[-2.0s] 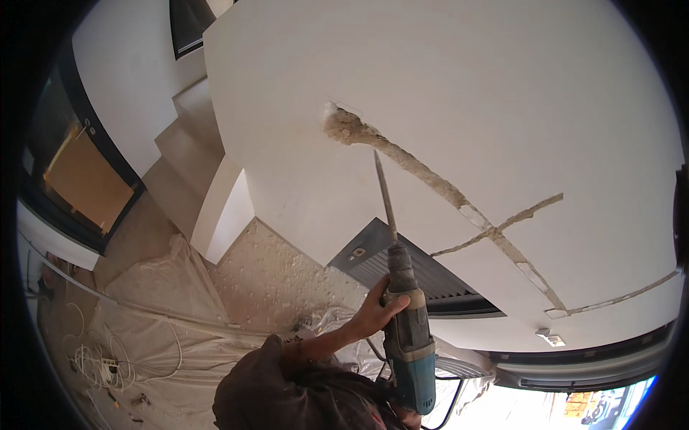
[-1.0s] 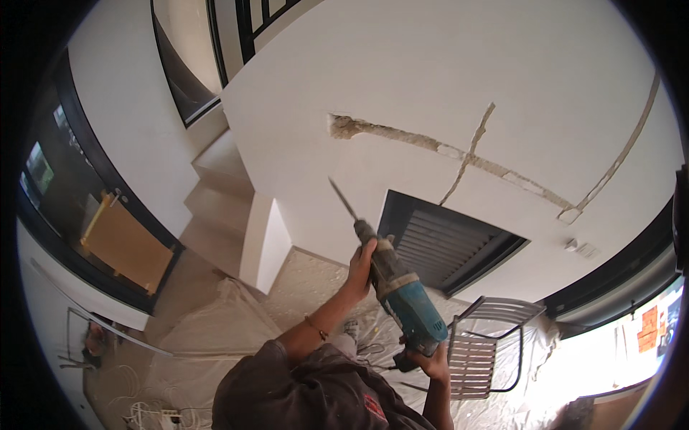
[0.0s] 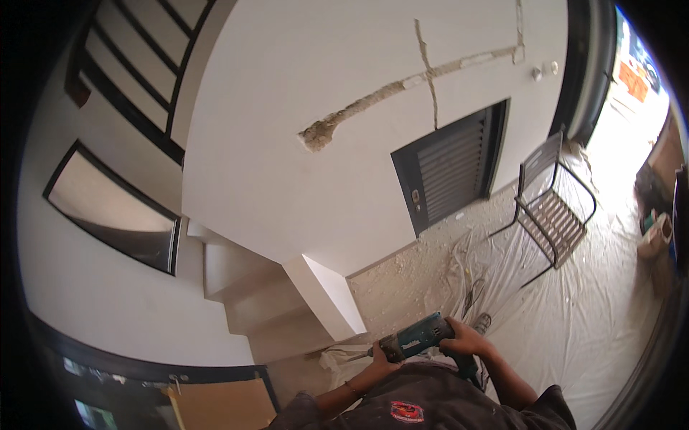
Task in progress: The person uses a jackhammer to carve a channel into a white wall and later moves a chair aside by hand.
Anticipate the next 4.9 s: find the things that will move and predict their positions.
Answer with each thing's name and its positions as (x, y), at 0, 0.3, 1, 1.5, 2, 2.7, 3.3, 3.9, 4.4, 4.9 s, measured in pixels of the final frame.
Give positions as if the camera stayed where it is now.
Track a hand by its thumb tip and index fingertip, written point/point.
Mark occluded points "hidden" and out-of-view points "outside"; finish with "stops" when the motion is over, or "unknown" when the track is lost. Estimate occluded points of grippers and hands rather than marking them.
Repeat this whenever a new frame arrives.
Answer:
teal and grey electric jackhammer: (407, 342) (410, 349) (422, 344) (421, 346) (420, 344) (421, 347) (419, 345) (445, 292) (411, 191) (433, 197)
left hand: (380, 338)/(396, 339) (383, 341)/(395, 345) (398, 330)/(412, 336) (406, 342)/(408, 336) (417, 361)/(399, 335) (415, 367)/(399, 340) (416, 368)/(409, 334) (411, 255)/(433, 256) (372, 160)/(399, 163) (386, 168)/(406, 171)
right hand: (444, 343)/(445, 321) (446, 355)/(453, 335) (463, 358)/(471, 338) (460, 356)/(467, 336) (452, 354)/(459, 337) (453, 354)/(456, 340) (453, 354)/(459, 337) (468, 364)/(479, 315) (456, 269)/(453, 211) (484, 260)/(473, 211)

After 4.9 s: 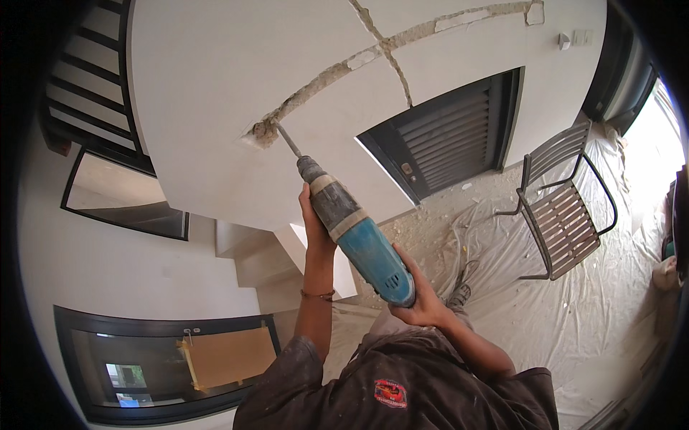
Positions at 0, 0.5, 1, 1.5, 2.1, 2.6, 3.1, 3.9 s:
teal and grey electric jackhammer: (349, 226) (382, 227) (451, 163) (448, 178) (436, 161) (453, 184) (443, 175) (491, 156)
left hand: (304, 187)/(331, 185) (333, 185)/(353, 180) (383, 127)/(407, 125) (390, 141)/(396, 138) (373, 129)/(381, 126) (400, 141)/(397, 146) (395, 129)/(394, 135) (430, 106)/(432, 111)
right hand: (395, 306)/(396, 246) (412, 306)/(428, 255) (506, 236)/(502, 177) (495, 233)/(484, 188) (497, 209)/(476, 174) (510, 235)/(492, 211) (500, 229)/(484, 204) (551, 228)/(537, 210)

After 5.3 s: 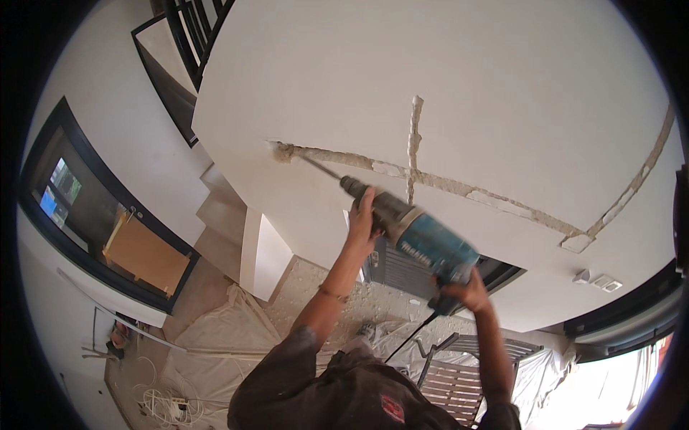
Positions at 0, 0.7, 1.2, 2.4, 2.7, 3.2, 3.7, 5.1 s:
teal and grey electric jackhammer: (410, 228) (418, 304) (450, 274) (443, 301) (468, 283) (426, 244) (413, 327) (453, 294)
left hand: (372, 192)/(375, 196) (407, 256)/(402, 249) (432, 232)/(423, 227) (429, 254)/(425, 251) (446, 238)/(445, 237) (386, 205)/(394, 208) (409, 281)/(402, 269) (429, 246)/(429, 245)
right hand: (443, 293)/(445, 266) (415, 367)/(415, 359) (460, 334)/(456, 329) (445, 368)/(445, 361) (479, 347)/(482, 336) (450, 313)/(456, 283) (407, 388)/(403, 383) (459, 364)/(467, 345)

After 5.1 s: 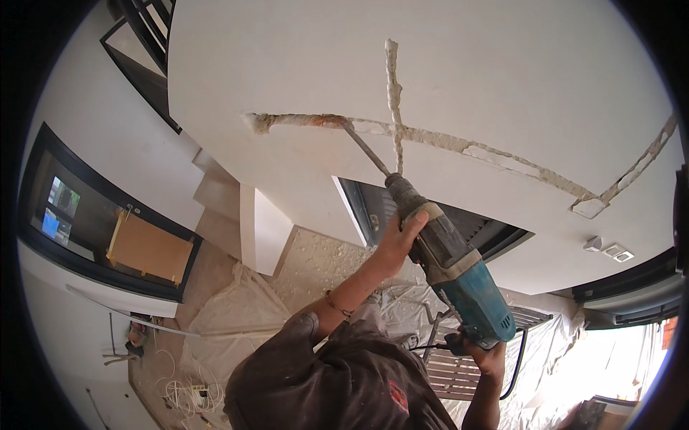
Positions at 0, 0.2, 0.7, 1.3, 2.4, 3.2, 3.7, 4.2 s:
teal and grey electric jackhammer: (453, 266) (453, 247) (416, 174) (446, 306) (446, 297) (445, 315) (451, 299) (497, 269)
left hand: (422, 212)/(424, 210) (408, 188)/(423, 191) (371, 136)/(385, 143) (433, 255)/(436, 250) (426, 237)/(436, 237) (430, 262)/(436, 260) (436, 242)/(441, 242) (478, 222)/(474, 217)
right hand: (462, 342)/(471, 320) (468, 338)/(480, 307) (462, 256)/(463, 225) (441, 376)/(448, 359) (436, 375)/(446, 359) (435, 380)/(446, 361) (439, 372)/(451, 355) (499, 332)/(500, 319)

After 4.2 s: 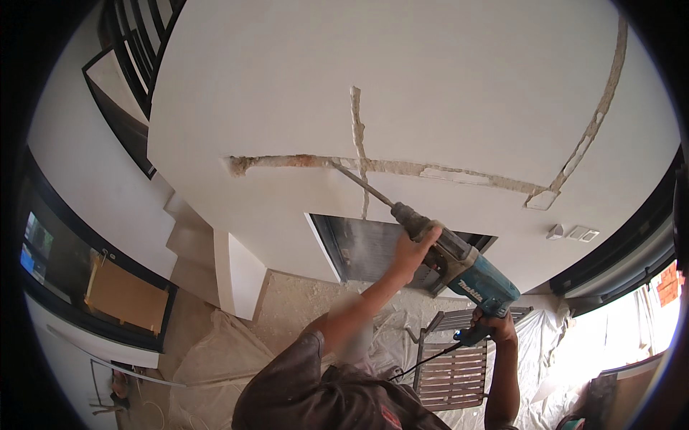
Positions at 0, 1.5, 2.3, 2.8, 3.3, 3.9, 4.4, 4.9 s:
teal and grey electric jackhammer: (463, 269) (302, 333) (334, 359) (355, 361) (345, 366) (357, 363) (375, 358) (378, 353)
slatted chair with metal frame: (458, 359) (459, 381) outside outside outside outside outside outside
left hand: (437, 231)/(433, 229) (301, 329)/(283, 308) (336, 349)/(325, 324) (362, 349)/(354, 325) (349, 355)/(340, 331) (366, 350)/(355, 326) (383, 349)/(372, 325) (380, 344)/(367, 323)
right hand: (480, 324)/(478, 313) (480, 362)/(482, 357) outside outside outside outside outside outside

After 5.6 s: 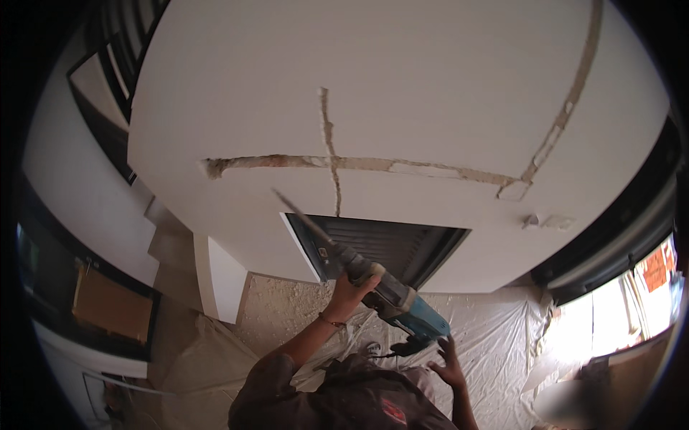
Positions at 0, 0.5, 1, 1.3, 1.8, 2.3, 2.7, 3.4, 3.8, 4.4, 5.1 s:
teal and grey electric jackhammer: (396, 302) (406, 297) (410, 297) (405, 299) (406, 279) (425, 276) (432, 287) (436, 264) (450, 238) (416, 270) (434, 223)
left hand: (376, 278)/(371, 266) (375, 253)/(383, 247) (386, 258)/(390, 247) (381, 259)/(383, 247) (376, 237)/(378, 232) (394, 235)/(394, 234) (406, 245)/(406, 244) (408, 222)/(405, 221) (418, 207)/(412, 211) (392, 227)/(387, 227) (400, 192)/(395, 195)
right hand: (429, 365)/(444, 343) (425, 369)/(433, 348) (434, 364)/(435, 336) (428, 368)/(426, 345) (433, 346)/(431, 333) (449, 335)/(446, 320) (448, 354)/(447, 339) (459, 323)/(455, 315) (479, 287)/(469, 273) (433, 323)/(432, 316) (468, 270)/(461, 257)

